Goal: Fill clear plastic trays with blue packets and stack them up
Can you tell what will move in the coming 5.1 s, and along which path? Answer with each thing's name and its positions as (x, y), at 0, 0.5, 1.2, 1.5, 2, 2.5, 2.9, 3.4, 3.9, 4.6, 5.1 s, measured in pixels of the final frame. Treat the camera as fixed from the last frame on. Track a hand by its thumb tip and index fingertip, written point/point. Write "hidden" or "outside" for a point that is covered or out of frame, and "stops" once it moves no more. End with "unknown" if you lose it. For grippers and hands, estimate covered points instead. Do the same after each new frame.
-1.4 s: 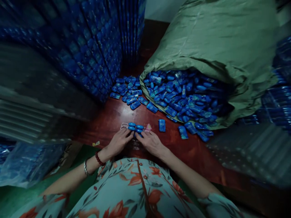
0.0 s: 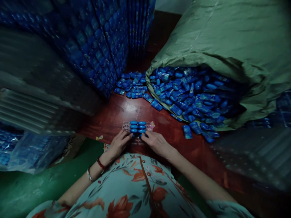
clear plastic tray: (138, 133) (140, 127) (139, 128) (139, 128) (141, 127) (139, 125) (138, 126) (138, 126) (138, 126) (135, 124) (133, 123)
blue packet: (133, 135) (135, 129) (133, 126) stops
blue packet: (141, 135) (144, 130) (142, 128) stops
blue packet: hidden hidden (128, 105) (124, 135) (137, 133) (134, 130) (130, 128) stops
blue packet: (157, 105) (157, 105) (162, 123) (152, 135) (145, 134) (142, 132) (138, 130) stops
blue packet: hidden hidden hidden hidden hidden hidden hidden (135, 103) (128, 134) (131, 133) (129, 132)
blue packet: hidden hidden (148, 97) (148, 97) (148, 97) (148, 97) (148, 97) (156, 114) (142, 136) (140, 134) (137, 133)
left hand: (128, 138)/(135, 135) (135, 134)/(140, 131) (126, 107)/(127, 105) (119, 137)/(121, 131) (130, 137)/(138, 132) (134, 136)/(138, 134) (130, 110)/(135, 107) (132, 105)/(135, 100) (122, 136)/(129, 129) (131, 140)/(135, 139) (128, 137)/(131, 138)
right hand: (146, 138)/(142, 137) (147, 130)/(142, 126) (162, 126)/(162, 120) (156, 136)/(154, 131) (148, 137)/(143, 135) (145, 135)/(139, 131) (151, 104)/(149, 102) (153, 118)/(155, 111) (144, 140)/(141, 132) (142, 137)/(135, 132) (139, 136)/(132, 131)

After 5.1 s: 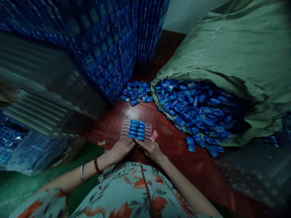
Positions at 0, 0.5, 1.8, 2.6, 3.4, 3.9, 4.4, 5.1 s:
blue packet: (135, 102) (135, 102) (115, 122) (123, 120) stops
blue packet: (147, 99) (147, 99) (155, 124) (148, 128) (144, 123) stops
left hand: (130, 146)/(133, 147) (131, 146)/(135, 144) (113, 123)/(114, 119) (116, 123)/(123, 120) (122, 120)/(125, 120) (122, 121)/(127, 121) (121, 126)/(128, 119) (131, 106)/(133, 100)
right hand: (141, 146)/(135, 140) (141, 146)/(134, 139) (157, 124)/(156, 120) (150, 131)/(151, 132) (147, 123)/(147, 120) unknown

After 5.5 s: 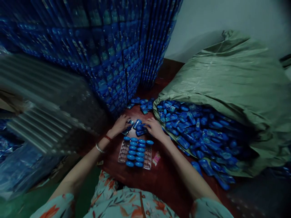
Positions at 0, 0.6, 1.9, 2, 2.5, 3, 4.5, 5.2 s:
blue packet: (129, 122) (117, 129) (124, 144) (124, 143) (125, 142) (130, 142) stops
blue packet: (145, 125) (164, 131) (150, 148) (150, 147) (149, 147) (155, 148) stops
blue packet: hidden (122, 132) (122, 132) (122, 132) (122, 132) (122, 132) (126, 147) (129, 145)
blue packet: (141, 132) (141, 132) (141, 132) (141, 132) (141, 132) (141, 133) (150, 154) (154, 152)
left hand: (130, 125)/(131, 119) (116, 131)/(115, 126) (122, 146)/(122, 141) (119, 146)/(123, 140) (121, 144)/(124, 145) (123, 138)/(120, 139) (125, 152)/(129, 150) (139, 124)/(140, 117)
right hand: (144, 126)/(140, 124) (164, 133)/(164, 128) (154, 153)/(146, 144) (154, 153)/(147, 144) (152, 149)/(146, 143) (143, 131)/(140, 128) (153, 156)/(146, 153) (156, 135)/(151, 131)

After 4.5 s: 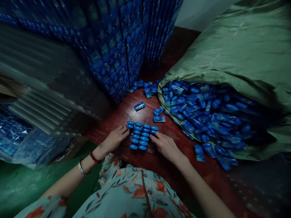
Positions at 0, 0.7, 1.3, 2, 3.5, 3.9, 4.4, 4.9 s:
blue packet: (140, 106) (142, 105) (124, 135) (130, 133) stops
blue packet: (159, 119) (156, 119) (162, 144) (155, 139) stops
blue packet: (158, 111) (158, 111) (158, 111) (158, 111) (153, 143) stops
blue packet: hidden hidden hidden hidden (151, 97) (150, 97) (114, 138) (127, 139)
left hand: (127, 135)/(131, 133) (141, 108)/(143, 101) (120, 135)/(121, 132) (121, 135)/(124, 137) (154, 92)/(143, 90) (149, 100)/(148, 97) (114, 139)/(114, 135) (126, 144)/(132, 143)
right hand: (156, 140)/(149, 136) (159, 120)/(154, 116) (165, 148)/(162, 142) (157, 143)/(150, 137) (155, 146)/(148, 144) (157, 148)/(151, 140) (167, 133)/(163, 130) (159, 131)/(154, 129)

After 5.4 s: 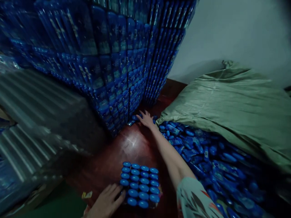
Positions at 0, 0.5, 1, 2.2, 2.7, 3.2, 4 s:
blue packet: hidden (124, 145) (123, 144) (117, 197) stops
blue packet: hidden (137, 141) (136, 141) (152, 212) (151, 207) (149, 209) (149, 210)
left hand: (114, 199)/(127, 192) (119, 157)/(123, 152) (124, 149)/(125, 144) (109, 211)/(119, 204) (107, 201)/(118, 198) (111, 200)/(121, 193) (124, 151)/(125, 143)
right hand: (137, 116)/(140, 112) (140, 142)/(137, 136) (138, 143)/(135, 137) outside/(155, 217) outside/(151, 210) (154, 213)/(148, 203) (157, 171)/(155, 161)

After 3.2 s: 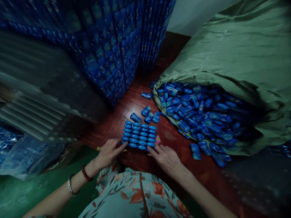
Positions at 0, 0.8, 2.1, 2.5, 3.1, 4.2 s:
left hand: (119, 147)/(127, 142) (124, 113)/(125, 108) unknown
right hand: (154, 150)/(149, 146) (156, 125)/(153, 118) unknown

